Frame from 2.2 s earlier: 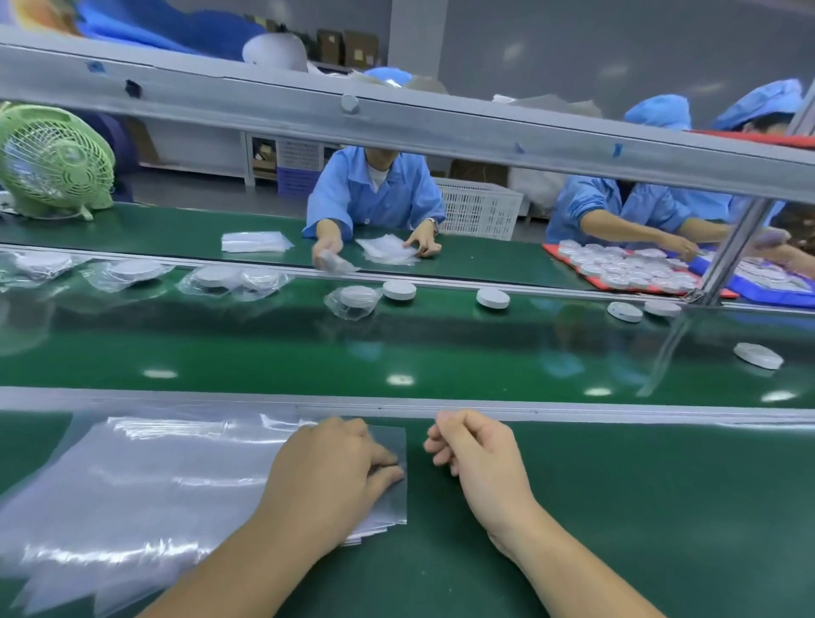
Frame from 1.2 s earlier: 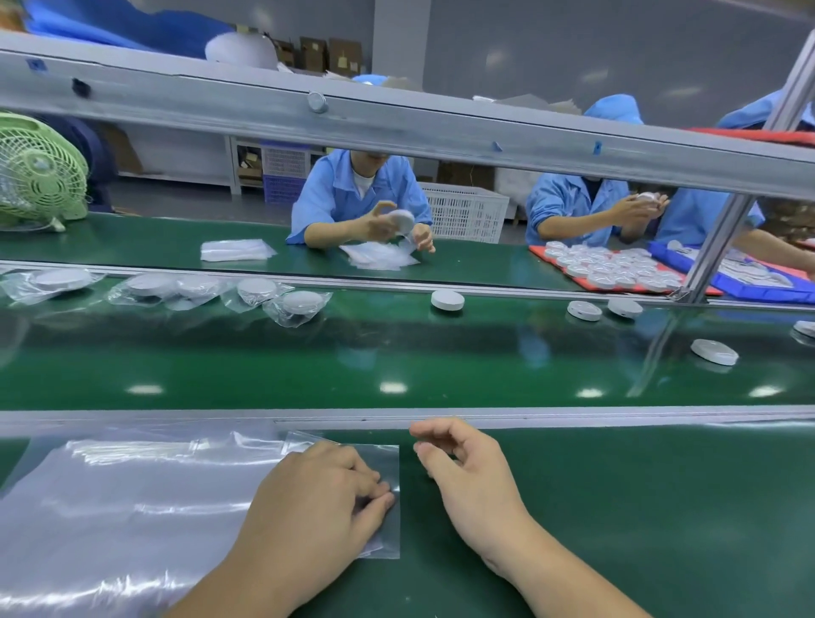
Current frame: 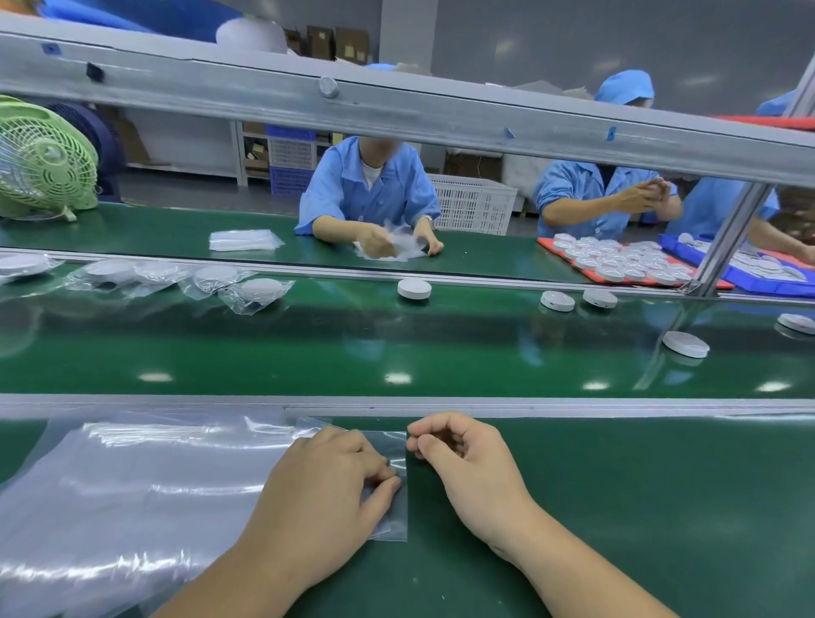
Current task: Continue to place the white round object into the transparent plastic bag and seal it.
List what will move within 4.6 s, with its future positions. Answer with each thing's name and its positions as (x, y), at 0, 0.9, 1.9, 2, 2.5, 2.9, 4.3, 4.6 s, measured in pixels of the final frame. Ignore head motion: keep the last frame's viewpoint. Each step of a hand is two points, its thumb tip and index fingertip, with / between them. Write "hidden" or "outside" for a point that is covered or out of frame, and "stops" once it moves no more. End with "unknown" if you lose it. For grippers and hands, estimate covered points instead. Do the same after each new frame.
transparent plastic bag: (385, 482) (390, 487) (397, 487) (397, 487) (394, 486) (394, 484) (376, 444) (335, 398)
left hand: (401, 474)/(397, 472) (398, 476)/(396, 474) (398, 477)/(397, 474) (399, 477)/(398, 473) (401, 479)/(398, 472) (400, 479)/(397, 473) (394, 499)/(387, 506) (383, 438)/(382, 448)
right hand: (422, 440)/(409, 436) (418, 440)/(407, 438) (410, 447)/(399, 449) (409, 447)/(397, 451) (408, 452)/(394, 455) (407, 453)/(390, 447) (425, 444)/(413, 435) (471, 378)/(460, 360)

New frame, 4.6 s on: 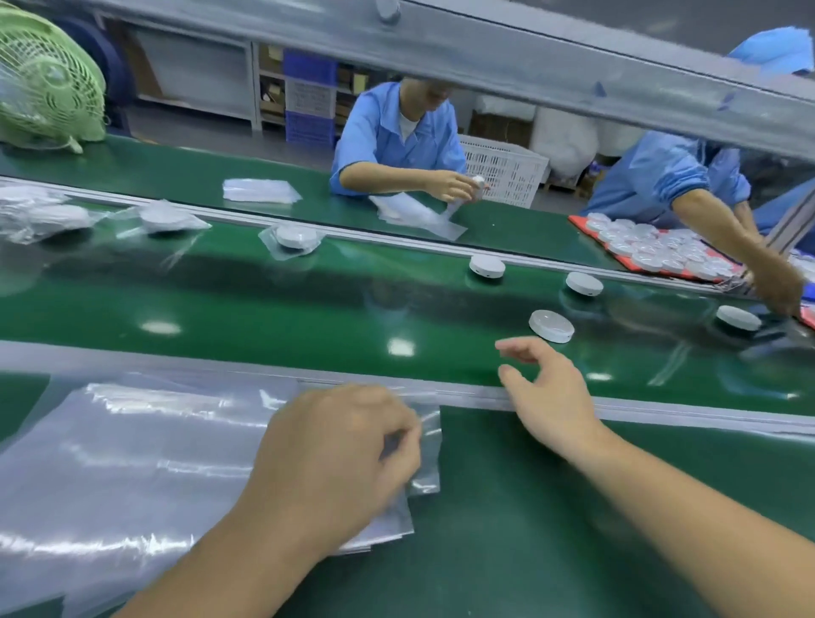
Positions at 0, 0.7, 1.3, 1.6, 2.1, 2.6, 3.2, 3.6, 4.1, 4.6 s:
white round disc: (551, 326) (502, 316) (405, 419) (413, 447) (396, 365) (378, 282) stops
transparent plastic bag: (410, 443) (325, 372) (394, 408) (397, 411) (406, 265) (370, 283) stops
transparent plastic bag: hidden hidden hidden hidden hidden (392, 459) (385, 457) (380, 454) (384, 444) (414, 468)
left hand: (414, 436)/(411, 446) (367, 383)/(372, 396) (453, 436)/(444, 382) (412, 380)/(425, 361) (393, 475)/(394, 407) (390, 471)/(378, 444) (386, 444)/(379, 448) (396, 445)/(387, 442) (391, 425)/(390, 430) (435, 461)/(440, 450)
right hand: (503, 369)/(494, 349) (508, 316)/(509, 305) (436, 427)/(435, 397) (421, 392)/(463, 421) (409, 288)/(403, 285) (400, 442)/(389, 423) (413, 453)/(406, 434) (422, 438)/(417, 425) (405, 455)/(412, 417) (424, 455)/(415, 425)

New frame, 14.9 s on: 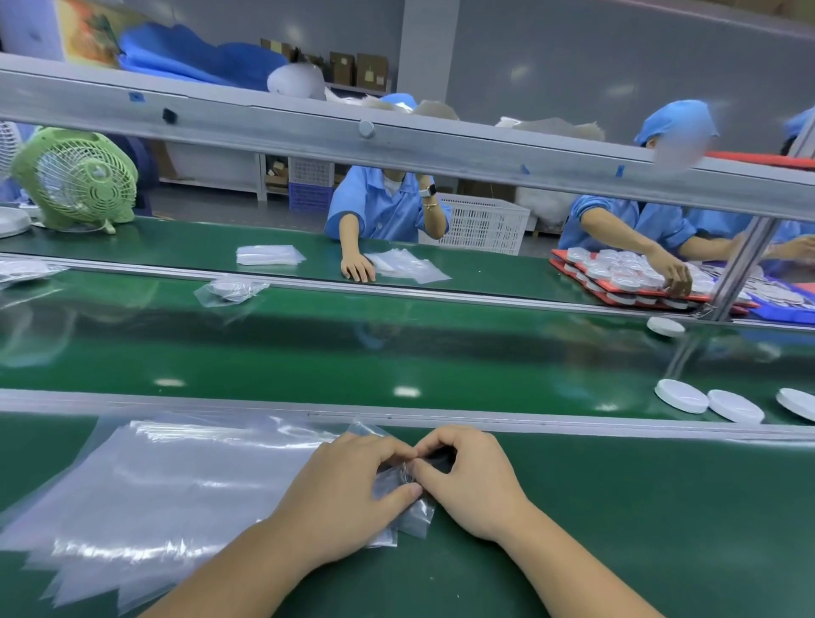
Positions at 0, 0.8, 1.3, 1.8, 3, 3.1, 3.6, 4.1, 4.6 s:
white round disc: (681, 396) (681, 396) (681, 396) (681, 396) (548, 371) (523, 381) (433, 426) (414, 447) (392, 366)
white round disc: (735, 406) (735, 406) (735, 406) (735, 406) (735, 406) (735, 406) (735, 406) (735, 406) (583, 392)
transparent plastic bag: (399, 482) (409, 486) (425, 489) (443, 485) (414, 435) (414, 435) (428, 427) (420, 431) (410, 295)
left hand: (422, 484)/(421, 447) (421, 484)/(420, 450) (426, 491)/(424, 441) (429, 486)/(433, 474) (414, 457)/(414, 464) (410, 452)/(409, 462) (439, 467)/(434, 428) (405, 421)/(410, 399) (416, 482)/(431, 468)
right hand: (412, 464)/(410, 464) (413, 464)/(412, 463) (435, 452)/(412, 457) (438, 438)/(426, 438) (564, 385)/(559, 370) (538, 394)/(523, 371) (458, 447)/(448, 423) (402, 416)/(439, 440) (442, 319)/(431, 321)

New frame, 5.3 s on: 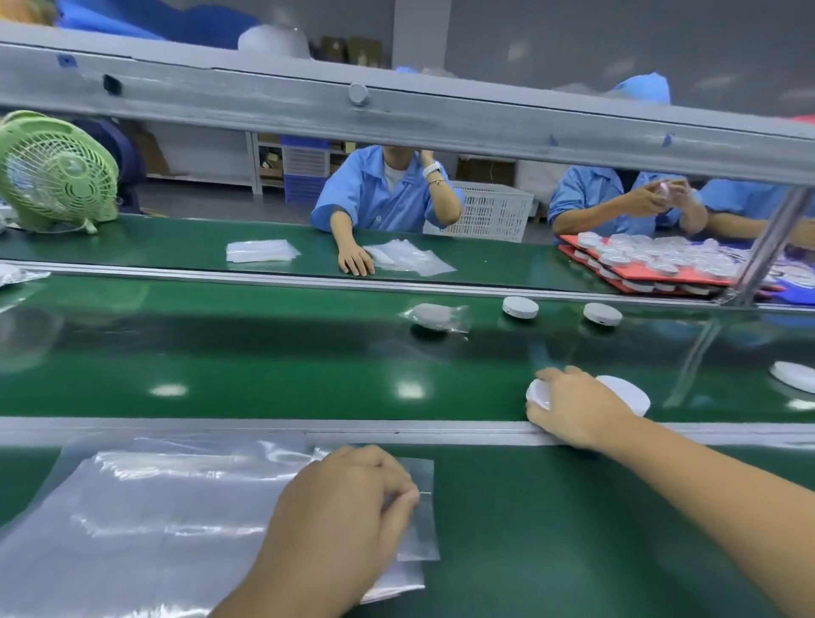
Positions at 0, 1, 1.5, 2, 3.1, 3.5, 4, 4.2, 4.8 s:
white round disc: (541, 394) (399, 472) (399, 392) (399, 308) stops
white round disc: (624, 395) (624, 395) hidden hidden (446, 466) (436, 381) (415, 324) stops
transparent plastic bag: (401, 507) (411, 482) (405, 400) (399, 312) stops
transparent plastic bag: hidden hidden hidden hidden (456, 471) (440, 375) (415, 328) stops
left hand: (422, 486)/(419, 488) (425, 427)/(420, 414) unknown
right hand: (529, 404)/(540, 385) (426, 467)/(425, 449) unknown

